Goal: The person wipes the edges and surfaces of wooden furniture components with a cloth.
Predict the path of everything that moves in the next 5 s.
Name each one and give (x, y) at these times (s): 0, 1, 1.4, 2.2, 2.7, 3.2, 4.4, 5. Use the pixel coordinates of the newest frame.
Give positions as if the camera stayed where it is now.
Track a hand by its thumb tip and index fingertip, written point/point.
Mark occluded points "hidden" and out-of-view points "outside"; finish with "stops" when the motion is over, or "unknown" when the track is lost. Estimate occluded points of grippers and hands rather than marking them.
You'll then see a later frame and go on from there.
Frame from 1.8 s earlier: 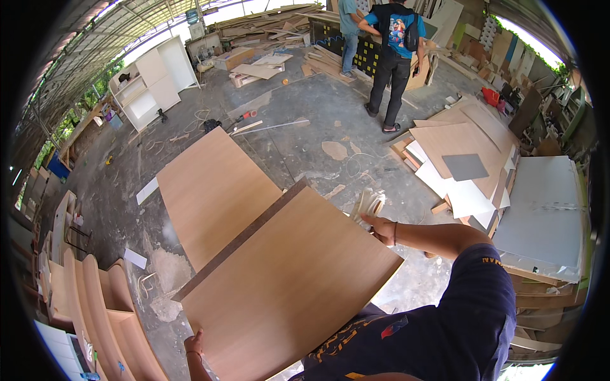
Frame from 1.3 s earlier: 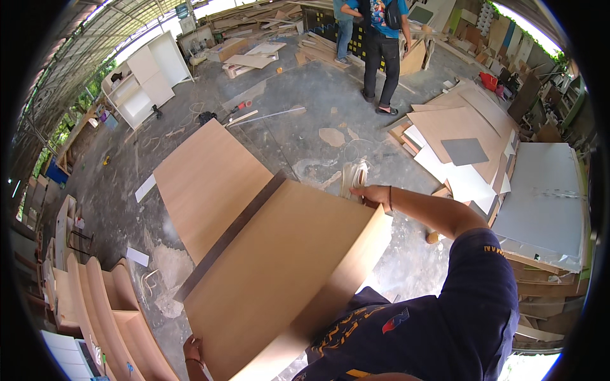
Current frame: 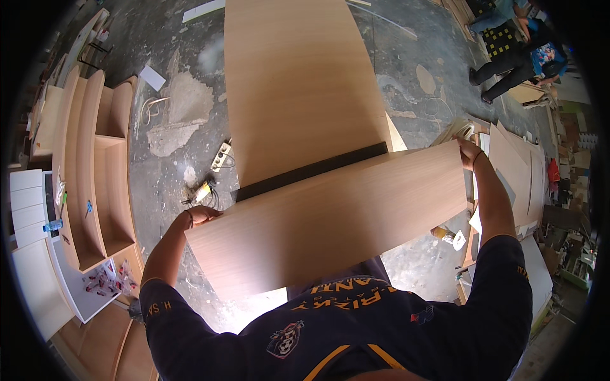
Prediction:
light wooden panel assembly with dark strip: (329, 217) (335, 202) (320, 195) (334, 206) (336, 206) (334, 208) (314, 209) (286, 214)
white wiping cloth: (456, 134) (466, 169) (506, 178) (432, 234) (431, 229) (449, 208) (392, 214) (376, 221)
left hand: (221, 211)/(223, 217) (176, 199)/(176, 200) (180, 205)/(165, 207) (378, 234)/(387, 222) (373, 233)/(380, 217) (396, 227)/(403, 208) (284, 246)/(285, 226) (213, 254)/(217, 235)
right hand: (450, 136)/(443, 143) (460, 168)/(456, 165) (503, 178)/(501, 178) (442, 229)/(436, 228) (436, 220)/(431, 220) (455, 198)/(448, 204) (398, 206)/(389, 210) (387, 211)/(370, 214)

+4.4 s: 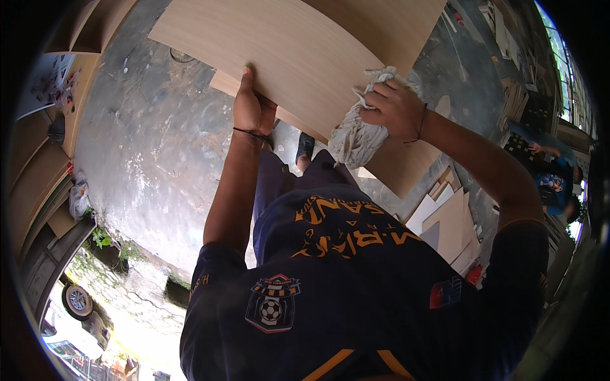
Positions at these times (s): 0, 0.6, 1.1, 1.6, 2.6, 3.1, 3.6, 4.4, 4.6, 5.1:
light wooden panel assembly with dark strip: (300, 65) (258, 42) (279, 65) (251, 41) (247, 29) (253, 45) (235, 31) (247, 37) stops
white wiping cloth: (367, 122) (349, 113) (231, 39) (321, 96) (184, 13) (266, 32) (171, 14) (313, 8) (300, 8) (297, 6)
left hand: (247, 69)/(262, 60) (176, 40)/(196, 30) (186, 37)/(203, 28) (177, 37)/(180, 29) (163, 43)/(202, 20) (157, 40)/(203, 17) (155, 44)/(196, 16) (216, 137)/(216, 141) (217, 133)/(217, 137) (203, 47)/(191, 46)
right hand: (378, 120)/(368, 115) (366, 112)/(351, 101) (261, 35)/(236, 31) (342, 96)/(327, 82) outside (284, 23)/(261, 15) outside (312, 8)/(305, 4) (300, 3)/outside (297, 1)/outside

